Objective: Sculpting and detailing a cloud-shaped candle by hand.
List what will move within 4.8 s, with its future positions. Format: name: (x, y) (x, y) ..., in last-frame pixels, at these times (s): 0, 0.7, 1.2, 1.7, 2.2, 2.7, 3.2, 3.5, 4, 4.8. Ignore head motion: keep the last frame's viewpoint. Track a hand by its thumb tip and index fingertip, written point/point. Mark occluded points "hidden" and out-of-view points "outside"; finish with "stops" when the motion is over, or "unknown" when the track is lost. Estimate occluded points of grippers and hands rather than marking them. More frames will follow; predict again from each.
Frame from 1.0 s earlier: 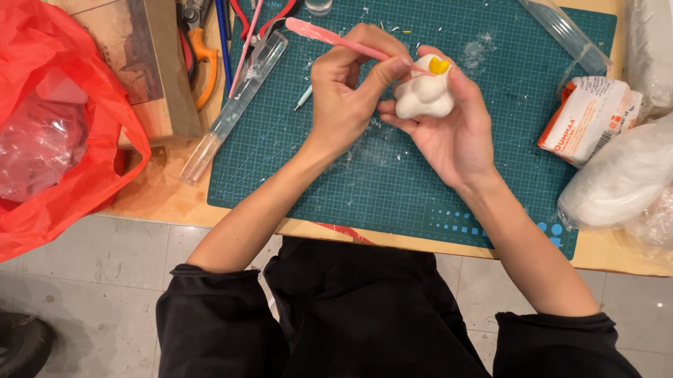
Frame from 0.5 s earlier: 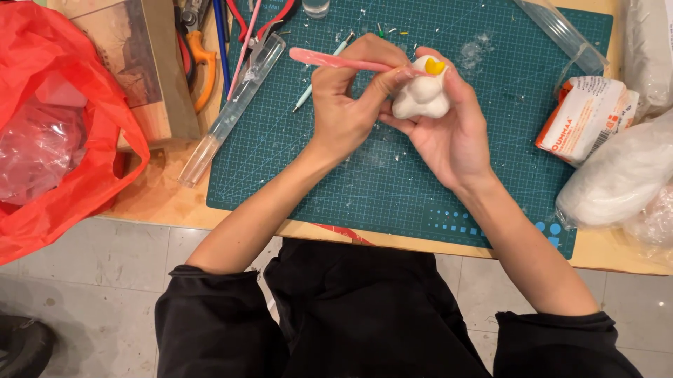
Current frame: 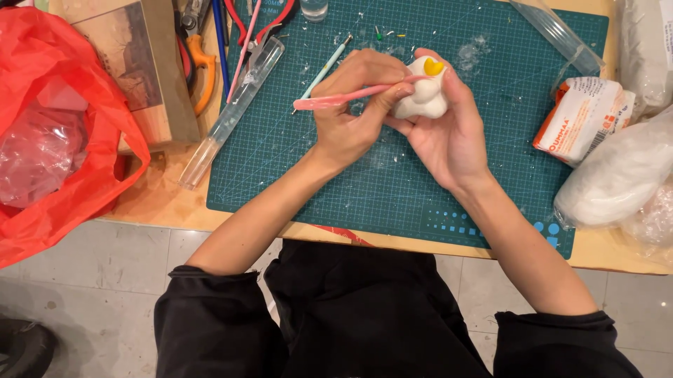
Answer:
white cloud-shaped figure with yellow crescent: (423, 89) (422, 92) (424, 93) (430, 88) (433, 81) (437, 78) (438, 77) (440, 78) (441, 75) (436, 80)
pink plastic sculpting tool: (360, 93) (355, 86) (352, 80) (353, 81) (359, 83) (363, 87) (366, 96) (369, 97) (362, 88) (357, 75)
left hand: (411, 87)/(407, 80) (403, 82)/(401, 77) (399, 79)/(398, 78) (402, 79)/(403, 76) (406, 80)/(406, 73) (412, 78)/(411, 69) (416, 81)/(413, 76) (422, 83)/(416, 77) (410, 77)/(406, 73) (407, 72)/(407, 71)
right hand: (455, 73)/(419, 54) (456, 76)/(419, 55) (458, 75)/(418, 55) (471, 75)/(433, 44) (472, 73)/(443, 39) (476, 72)/(449, 36) (474, 72)/(453, 33) (472, 73)/(452, 34) (478, 71)/(457, 32) (475, 71)/(447, 36)

